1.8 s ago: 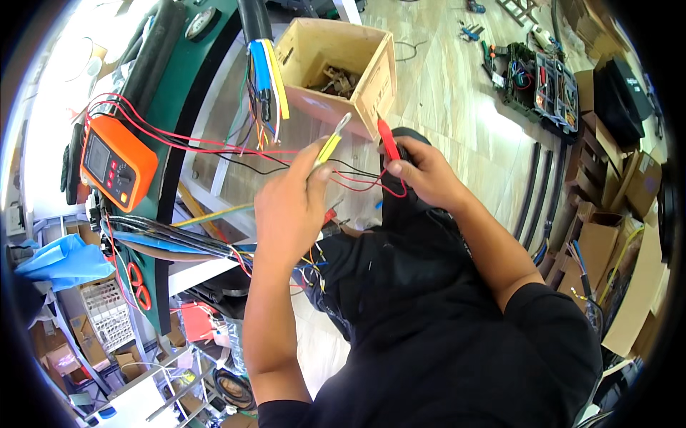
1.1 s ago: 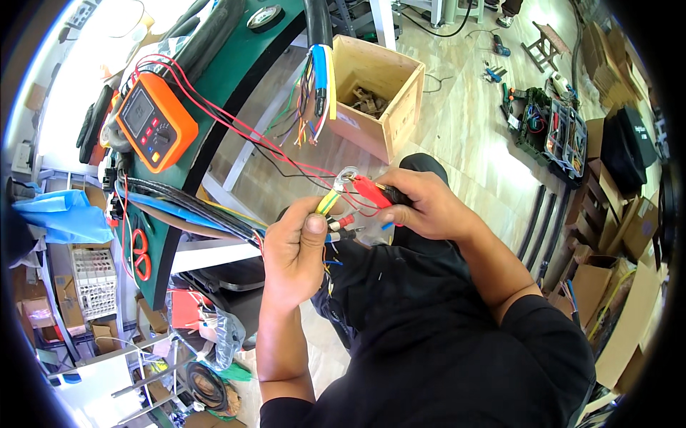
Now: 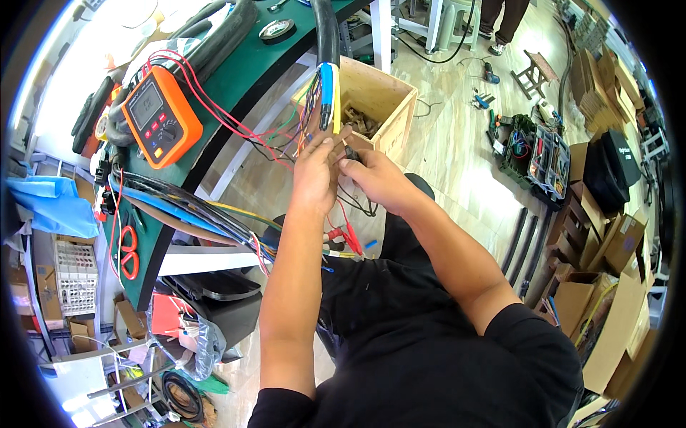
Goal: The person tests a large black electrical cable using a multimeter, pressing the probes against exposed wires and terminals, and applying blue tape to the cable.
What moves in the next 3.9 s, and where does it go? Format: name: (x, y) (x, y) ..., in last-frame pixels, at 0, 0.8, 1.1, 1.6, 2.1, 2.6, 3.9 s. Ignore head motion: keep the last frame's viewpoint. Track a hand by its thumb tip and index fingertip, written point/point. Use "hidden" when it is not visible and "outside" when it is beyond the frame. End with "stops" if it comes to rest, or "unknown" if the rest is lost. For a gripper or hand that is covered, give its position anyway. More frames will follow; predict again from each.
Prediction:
left hand: (330, 139)/(340, 126) (329, 144)/(338, 131) (241, 159)/(236, 146) (177, 176)/(162, 156) (182, 175)/(154, 154) stops

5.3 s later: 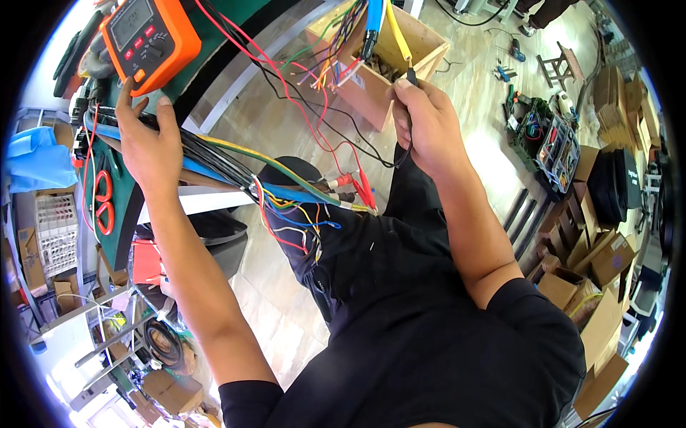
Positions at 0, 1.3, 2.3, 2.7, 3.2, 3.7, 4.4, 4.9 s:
left hand: (164, 96)/(131, 79) (165, 103)/(138, 80) (163, 81)/(134, 66) (159, 65)/(159, 43) (167, 61)/(161, 47) (169, 58)/(162, 47) (158, 85)/(131, 80) (152, 90)/(128, 85)

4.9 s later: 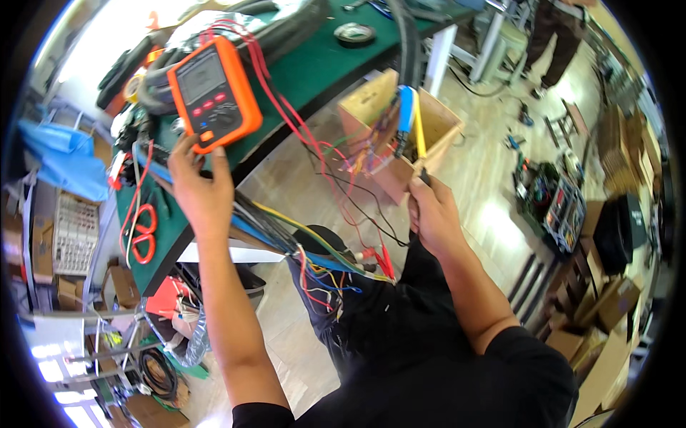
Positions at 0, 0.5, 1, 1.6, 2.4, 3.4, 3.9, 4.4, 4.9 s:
left hand: (216, 148)/(194, 136) (216, 143)/(191, 137) (411, 154)/(417, 161) (412, 146)/(423, 159) (414, 154)/(426, 166) (232, 157)/(211, 133) (234, 160)/(213, 136) (233, 160)/(203, 139) (232, 161)/(202, 141)

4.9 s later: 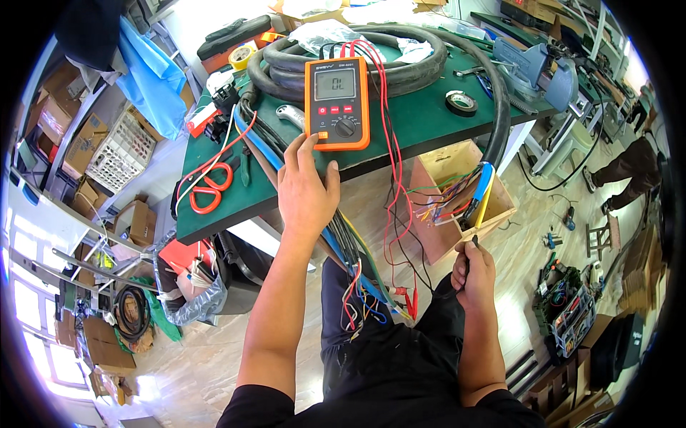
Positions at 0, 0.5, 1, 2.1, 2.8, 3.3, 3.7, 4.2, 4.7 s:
black test probe: (472, 241) (470, 241) (472, 241) (450, 280) (464, 278) (457, 240) (457, 231) stops
left hand: (329, 166)/(313, 137) (326, 164)/(310, 138) (332, 159)/(314, 135) (402, 313)/(411, 301) (390, 308)/(402, 292) (427, 239)/(429, 230) (423, 231)/(426, 225) (324, 150)/(307, 128) (335, 151)/(301, 123)

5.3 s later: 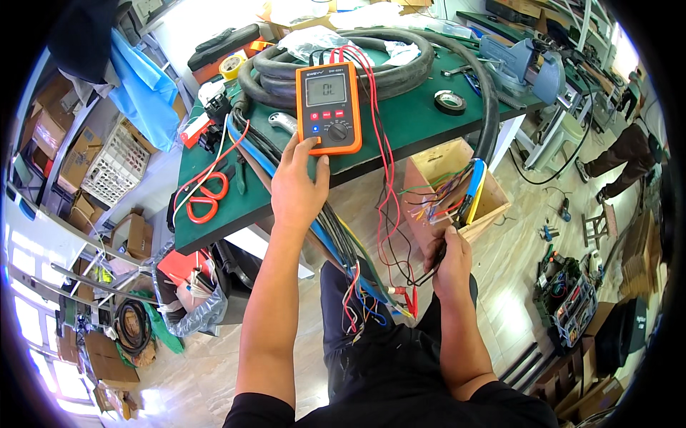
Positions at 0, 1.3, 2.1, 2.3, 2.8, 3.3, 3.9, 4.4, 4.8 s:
left hand: (322, 159)/(312, 140) (322, 154)/(295, 134) (322, 153)/(292, 135) (324, 153)/(293, 135) (322, 154)/(295, 136) (323, 154)/(297, 137) (320, 159)/(299, 141) (320, 159)/(298, 140) (321, 158)/(307, 139)

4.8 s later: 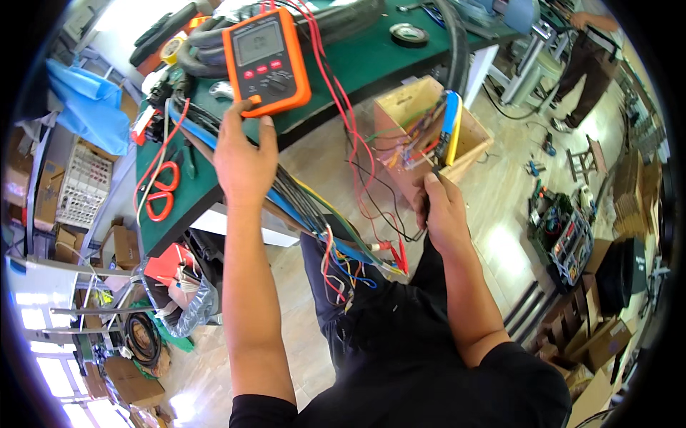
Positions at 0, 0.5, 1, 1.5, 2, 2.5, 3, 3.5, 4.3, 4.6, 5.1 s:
black test probe: (435, 171) (434, 172) (413, 171) (413, 167) stops
right hand: (431, 174)/(415, 187) (427, 175)/(414, 187) (405, 175)/(397, 190) (405, 168)/(393, 179) stops

